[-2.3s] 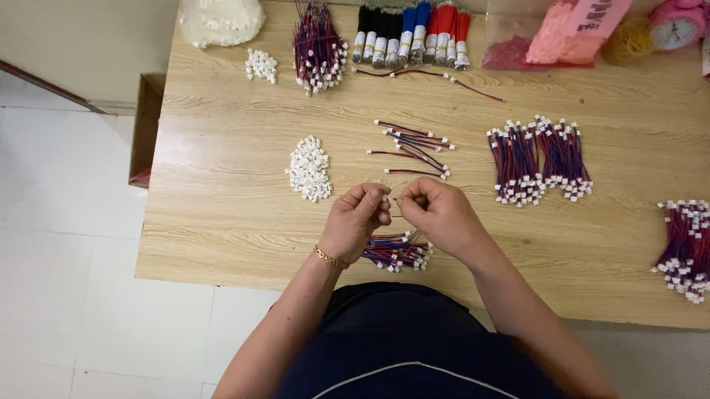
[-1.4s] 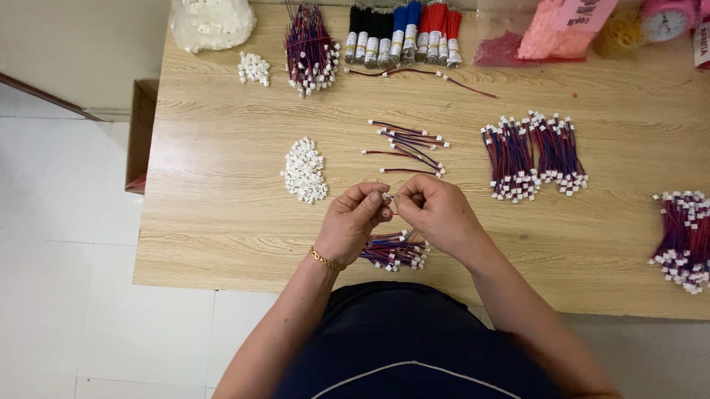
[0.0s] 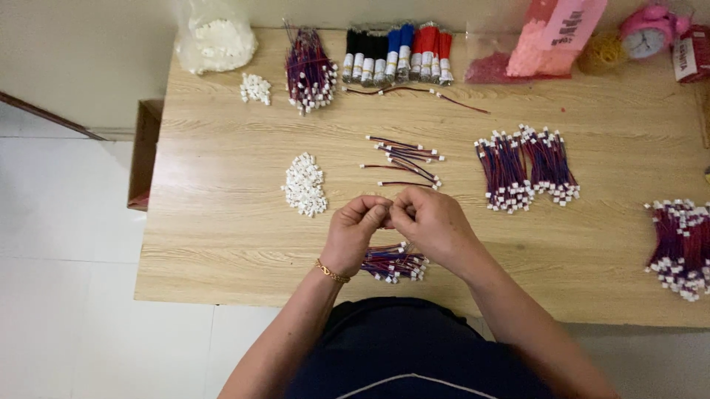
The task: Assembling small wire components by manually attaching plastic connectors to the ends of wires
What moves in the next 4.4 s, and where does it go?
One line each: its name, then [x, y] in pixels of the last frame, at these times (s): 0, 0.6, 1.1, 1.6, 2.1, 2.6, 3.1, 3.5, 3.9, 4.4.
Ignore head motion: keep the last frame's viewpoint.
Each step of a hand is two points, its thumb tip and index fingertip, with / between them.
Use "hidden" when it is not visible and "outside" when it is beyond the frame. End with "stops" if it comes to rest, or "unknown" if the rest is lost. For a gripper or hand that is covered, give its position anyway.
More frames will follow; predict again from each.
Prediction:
red and blue wire pair: [390, 217] [399, 206] [383, 197] [374, 192] [372, 209] [402, 229] [399, 190] [406, 175] [404, 173] hidden
red and blue wire pair: hidden hidden hidden hidden hidden hidden hidden [423, 230] [415, 208] [414, 210]
small white plastic connector: [388, 207] [387, 201] [373, 194] [365, 189] [364, 201] [378, 224] hidden hidden hidden hidden
left hand: [383, 206]/[389, 202] [379, 198]/[386, 194] [365, 190]/[373, 185] [358, 184]/[367, 181] [357, 199]/[365, 194] [368, 224]/[374, 221] [384, 187]/[385, 189] [390, 189]/[393, 179] [388, 177]/[393, 169] [409, 209]/[414, 198]
right hand: [393, 210]/[397, 213] [396, 214]/[395, 205] [381, 201]/[387, 201] [369, 191]/[375, 195] [360, 209]/[363, 214] [377, 234]/[381, 234] [403, 200]/[404, 197] [437, 224]/[432, 218] [440, 216]/[440, 211] [418, 211]/[414, 190]

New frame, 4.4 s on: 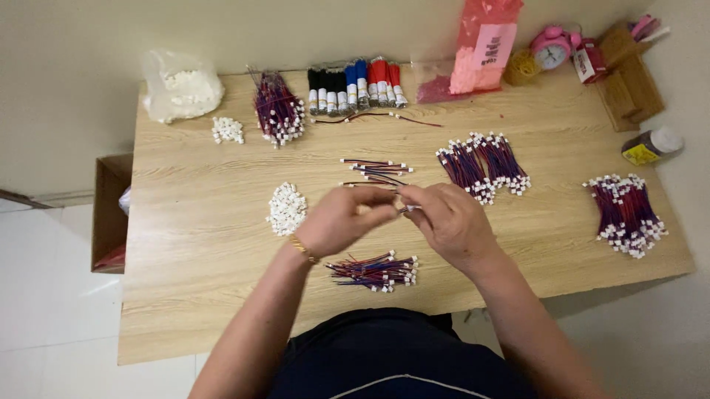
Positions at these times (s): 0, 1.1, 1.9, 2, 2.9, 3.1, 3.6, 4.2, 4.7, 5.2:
red and blue wire pair: [404, 208] [370, 226] [369, 214] [369, 214] [361, 233] [357, 240] [364, 232] [359, 207] [361, 214] [364, 211]
small white plastic connector: hidden hidden hidden hidden hidden hidden [268, 219] [298, 202] [354, 211] [358, 210]
left hand: [401, 207]/[401, 199] [362, 231]/[362, 230] [364, 214]/[363, 212] [364, 214]/[362, 213] [357, 235]/[356, 233] [352, 242]/[352, 239] [267, 223]/[268, 216] [297, 210]/[295, 200] [350, 212]/[353, 209] [352, 208]/[356, 206]
right hand: [407, 209]/[401, 191] [375, 224]/[374, 223] [371, 216]/[374, 218] [372, 215]/[373, 217] [367, 238]/[366, 236] [362, 243]/[362, 245] [364, 233]/[366, 234] [363, 208]/[363, 209] [360, 217]/[365, 217] [368, 210]/[367, 214]

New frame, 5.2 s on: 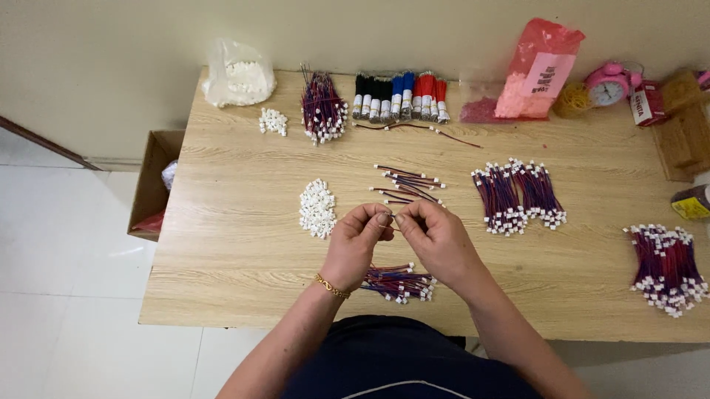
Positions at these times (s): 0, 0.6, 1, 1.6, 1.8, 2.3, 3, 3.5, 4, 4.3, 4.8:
red and blue wire pair: [396, 219] [401, 216] [400, 217] [401, 221] [399, 218] [408, 209] [407, 214] [399, 228] [407, 204] stops
left hand: [384, 215]/[388, 213] [379, 212]/[382, 206] [382, 214]/[387, 208] [387, 220]/[391, 214] [389, 219]/[393, 214] [387, 206]/[392, 200] [388, 212]/[393, 208] [384, 229]/[387, 226] [378, 261]/[375, 251] [380, 280]/[378, 265] [370, 283]/[365, 276]
right hand: [401, 218]/[399, 222] [402, 216]/[404, 220] [400, 216]/[402, 220] [402, 217]/[405, 221] [399, 219]/[402, 221] [404, 215]/[403, 213] [408, 214]/[412, 219] [394, 229]/[397, 230] [406, 222]/[403, 214] [409, 269]/[409, 265] [407, 268]/[409, 265]

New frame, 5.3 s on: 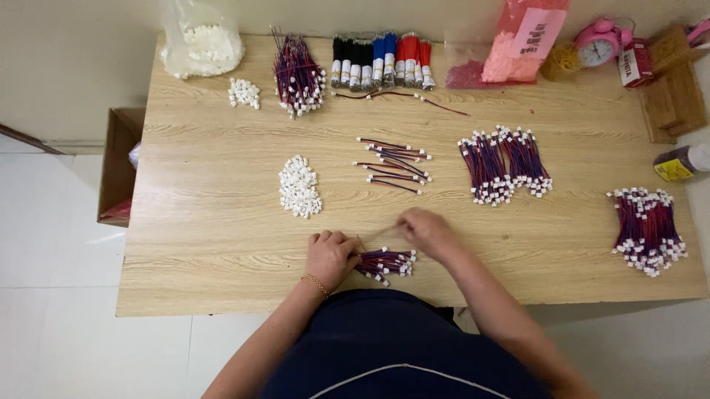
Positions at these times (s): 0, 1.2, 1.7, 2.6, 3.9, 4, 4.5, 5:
red and blue wire pair: [379, 233] [393, 201] [399, 201] [416, 196] [400, 193] [397, 193] [391, 192] [389, 191]
left hand: [359, 259]/[354, 253] [391, 203]/[398, 195] [400, 202]/[406, 203] [378, 208]/[383, 213] [369, 184]/[379, 193] [379, 191]/[384, 196] [378, 193]/[381, 193] [374, 191]/[380, 192]
right hand: [403, 238]/[399, 230] [419, 203]/[414, 172] [412, 205]/[403, 179] [456, 178]/[473, 148] [406, 197]/[409, 202] [403, 199]/[408, 205] [400, 196]/[401, 201] [397, 198]/[400, 200]

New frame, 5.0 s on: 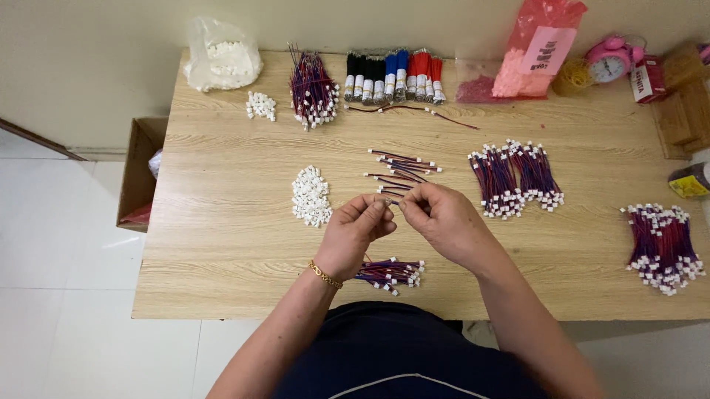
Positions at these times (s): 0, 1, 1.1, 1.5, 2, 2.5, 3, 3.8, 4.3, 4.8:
red and blue wire pair: [396, 203] [376, 232] [377, 231] [392, 216] [391, 214] [393, 218] [388, 214] [391, 212] [389, 202] [389, 201]
small white plastic connector: hidden hidden hidden hidden hidden hidden [329, 206] [335, 195] [379, 197] [379, 196]
left hand: [381, 202]/[387, 204] [369, 230]/[372, 230] [366, 231]/[367, 230] [338, 214]/[335, 207] [332, 210]/[330, 208] [332, 212]/[330, 208] [332, 214]/[329, 205] [336, 199]/[337, 195] [373, 198]/[379, 188] [375, 196]/[381, 188]
right hand: [403, 209]/[406, 212] [380, 231]/[382, 231] [381, 232]/[381, 234] [392, 217]/[395, 217] [392, 213]/[393, 217] [394, 216]/[392, 218] [389, 212]/[388, 212] [394, 213]/[392, 215] [389, 209]/[391, 213] [389, 203]/[393, 209]

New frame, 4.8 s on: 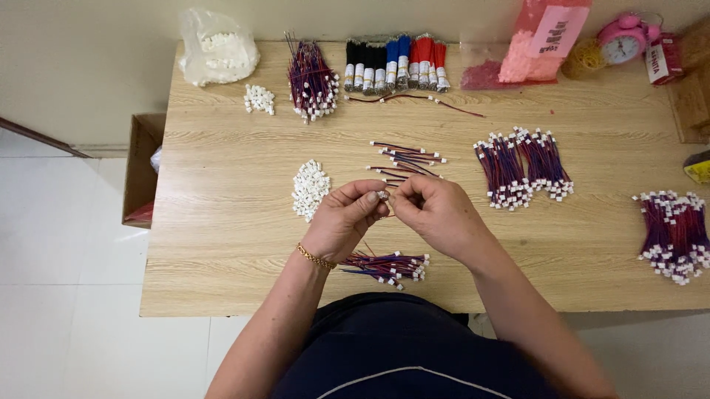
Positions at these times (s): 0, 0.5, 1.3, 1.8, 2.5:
red and blue wire pair: [392, 199] [392, 200] [394, 188] [398, 186] [404, 195]
right hand: [392, 203]/[396, 208] [395, 202]/[398, 206] [396, 190]/[396, 197] [401, 191]/[397, 189] [402, 193]/[409, 199]

